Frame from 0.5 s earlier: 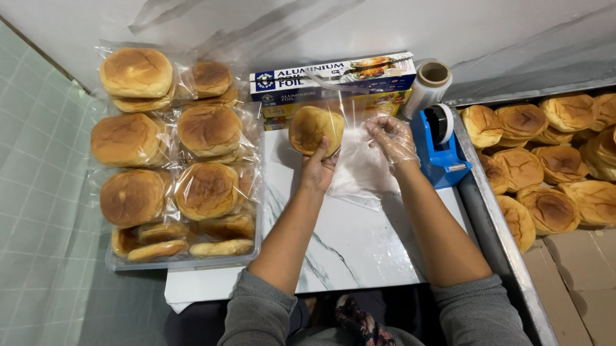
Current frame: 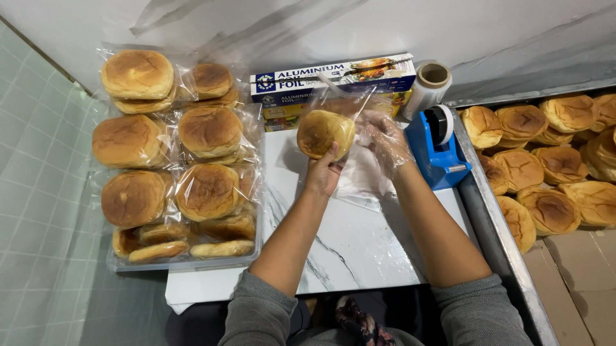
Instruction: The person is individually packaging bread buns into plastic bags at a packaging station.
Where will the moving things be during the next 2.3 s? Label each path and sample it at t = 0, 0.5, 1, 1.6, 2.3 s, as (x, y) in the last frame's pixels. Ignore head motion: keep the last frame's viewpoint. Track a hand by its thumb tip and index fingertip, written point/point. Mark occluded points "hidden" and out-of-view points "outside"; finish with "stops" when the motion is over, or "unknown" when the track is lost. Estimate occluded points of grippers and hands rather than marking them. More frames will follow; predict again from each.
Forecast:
golden bread bun: (324, 135) (364, 141) (355, 150) (348, 134) (347, 143)
clear plastic bag: (334, 121) (362, 132) (357, 139) (354, 130) (350, 137)
left hand: (337, 141)/(328, 132) (324, 134)/(325, 124) (329, 132)/(336, 130) (327, 133)/(330, 130) (319, 132)/(325, 137)
right hand: (360, 127)/(363, 115) (392, 114)/(390, 111) (374, 119)/(375, 115) (384, 112)/(379, 110) (381, 125)/(382, 125)

